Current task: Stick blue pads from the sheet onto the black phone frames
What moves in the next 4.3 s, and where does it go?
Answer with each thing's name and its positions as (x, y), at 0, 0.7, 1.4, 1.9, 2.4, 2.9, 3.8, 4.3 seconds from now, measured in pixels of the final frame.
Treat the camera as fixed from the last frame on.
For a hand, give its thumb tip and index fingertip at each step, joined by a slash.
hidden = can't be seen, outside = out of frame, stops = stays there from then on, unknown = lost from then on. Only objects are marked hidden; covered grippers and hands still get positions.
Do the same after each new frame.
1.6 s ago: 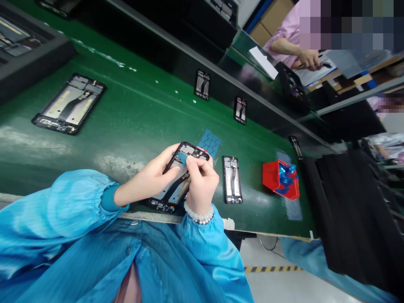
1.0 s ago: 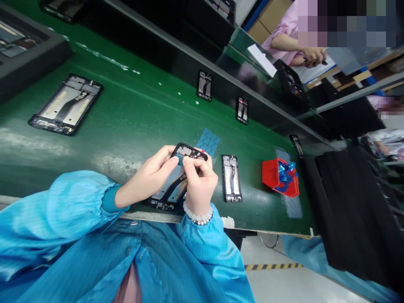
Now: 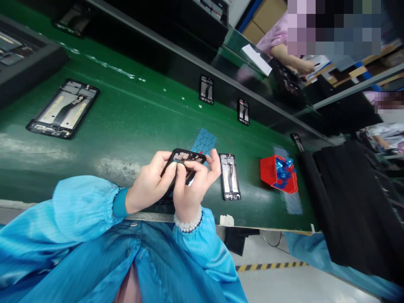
black phone frame: (177, 178) (173, 176) (173, 187) (171, 185) (171, 184) (168, 188) (169, 176) (175, 177)
left hand: (173, 164)/(174, 157) (171, 158)/(175, 151) (175, 172)/(183, 150) (175, 173)/(180, 150) (174, 170)/(177, 148) (173, 172)/(179, 152) (174, 151)/(176, 147) (173, 158)/(171, 143)
right hand: (182, 165)/(194, 156) (179, 162)/(188, 157) (190, 162)/(195, 153) (180, 166)/(176, 167) (179, 165)/(176, 165) (177, 166)/(175, 169) (351, 165)/(347, 167) (276, 154)/(268, 155)

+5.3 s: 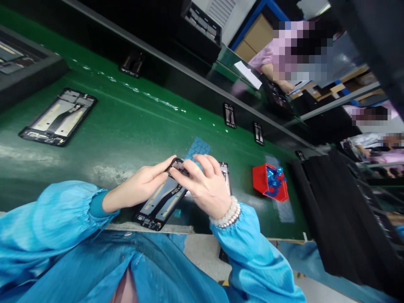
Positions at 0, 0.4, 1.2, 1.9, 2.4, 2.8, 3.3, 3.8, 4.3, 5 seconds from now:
black phone frame: (164, 195) (164, 174) (229, 117) stops
black phone frame: (229, 115) (229, 115) (236, 115) (154, 161) (147, 156) (147, 156) (147, 156) (147, 156) (147, 156) (153, 159)
small blue pad: hidden hidden hidden hidden hidden (187, 173) (198, 175) (182, 175) (177, 173) (173, 179)
left hand: (169, 174)/(175, 157) (160, 151)/(164, 143) (161, 160)/(163, 151) (157, 148)/(155, 140) (179, 178)/(187, 160) (186, 175)/(188, 168) (189, 182)/(189, 170) (183, 172)/(184, 173) (178, 167)/(178, 170) (158, 172)/(153, 140)
right hand: (184, 179)/(171, 173) (171, 193)/(169, 179) (220, 111)/(223, 112) (177, 181)/(182, 167) (193, 179)/(190, 181) (191, 179)/(190, 173) (201, 175)/(197, 178) (186, 174)/(185, 177) (179, 174)/(178, 181) (173, 178)/(188, 164)

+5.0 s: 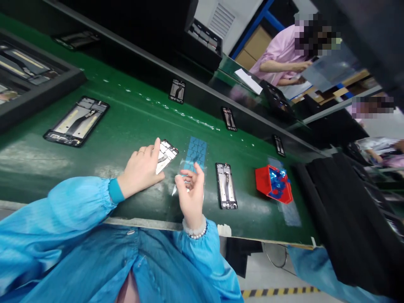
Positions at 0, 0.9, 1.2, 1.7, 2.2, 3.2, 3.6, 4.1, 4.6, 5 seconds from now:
black phone frame: (159, 160) (167, 189) (167, 190) (167, 190) (168, 191) (169, 192) (169, 192) (172, 190) (176, 191) (174, 196)
left hand: (164, 172)/(159, 142) (179, 178)/(180, 158) (178, 178)/(179, 158) (178, 179)/(180, 159) (178, 174)/(183, 163) (179, 174)/(183, 167) (179, 174)/(183, 165) (178, 174)/(182, 165) (175, 172)/(179, 163) (178, 176)/(185, 163)
right hand: (178, 177)/(192, 164) (187, 174)/(185, 181) (185, 173)/(183, 180) (184, 174)/(182, 180) (184, 174)/(182, 180) (184, 176)/(182, 180) (184, 176)/(181, 179) (183, 175)/(183, 179) (183, 176)/(194, 166) (188, 178)/(196, 165)

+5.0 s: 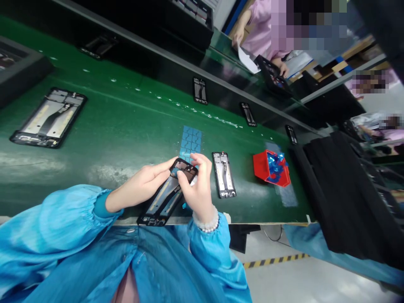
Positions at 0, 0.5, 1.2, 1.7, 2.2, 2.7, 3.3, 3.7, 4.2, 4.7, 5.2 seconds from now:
black phone frame: (168, 192) (165, 191) (159, 175) (168, 179) (161, 190) (168, 185) (167, 181) (163, 172) (198, 96) (211, 98) (211, 98)
black phone frame: (200, 90) (200, 90) (200, 90) (200, 90) (200, 90) (200, 90) (200, 90) (200, 90) (200, 90) (227, 92) (156, 147)
left hand: (171, 170)/(179, 156) (170, 169)/(178, 156) (169, 153)/(170, 150) (169, 159)/(173, 152) (167, 176)/(175, 156) (172, 172)/(174, 152) (169, 170)/(170, 149) (166, 156)/(165, 148) (155, 144)/(151, 135) (158, 151)/(158, 142) (149, 141)/(149, 131)
right hand: (182, 171)/(190, 157) (174, 172)/(170, 174) (321, 161)/(310, 168) (244, 165)/(236, 162) (181, 177)/(171, 169) (185, 181)/(172, 171) (182, 182)/(169, 168) (173, 196)/(173, 186) (201, 104)/(201, 108) (229, 96)/(229, 101) (188, 160)/(189, 158)

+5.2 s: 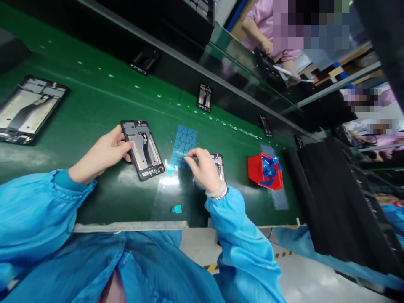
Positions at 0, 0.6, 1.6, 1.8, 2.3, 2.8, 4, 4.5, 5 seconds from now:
black phone frame: (143, 150) (141, 151) (141, 151) (141, 151) (141, 151) (147, 157) (155, 186) stops
small blue pad: hidden (175, 170) (183, 169) (180, 171) (161, 164) hidden (162, 167) stops
left hand: (138, 141)/(139, 130) (174, 173)/(178, 163) (179, 170)/(184, 163) (175, 172)/(179, 164) (152, 155)/(151, 135) (144, 147)/(130, 122) (160, 174)/(164, 160) stops
right hand: (180, 162)/(181, 160) (184, 172)/(181, 173) (189, 172)/(187, 176) (185, 175)/(183, 179) (163, 170)/(163, 169) (133, 187)/(169, 152) (169, 168)/(167, 173) stops

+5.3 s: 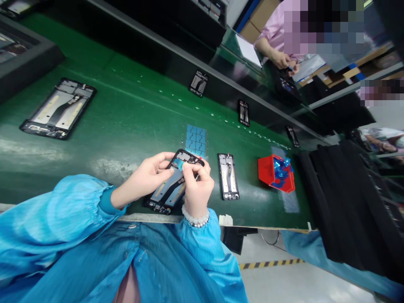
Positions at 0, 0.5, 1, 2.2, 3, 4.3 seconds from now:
black phone frame: (174, 182) (172, 184) (174, 185) (174, 190) (169, 190) (172, 165)
left hand: (179, 170)/(181, 158) (178, 165)/(178, 163) (177, 167)/(178, 163) (177, 176)/(188, 157) (176, 175)/(181, 155) (170, 141)/(172, 138)
right hand: (185, 165)/(183, 171) (185, 167)/(183, 174) (184, 167)/(183, 174) (184, 169)/(196, 166) (181, 171)/(177, 169) (257, 157)/(254, 160)

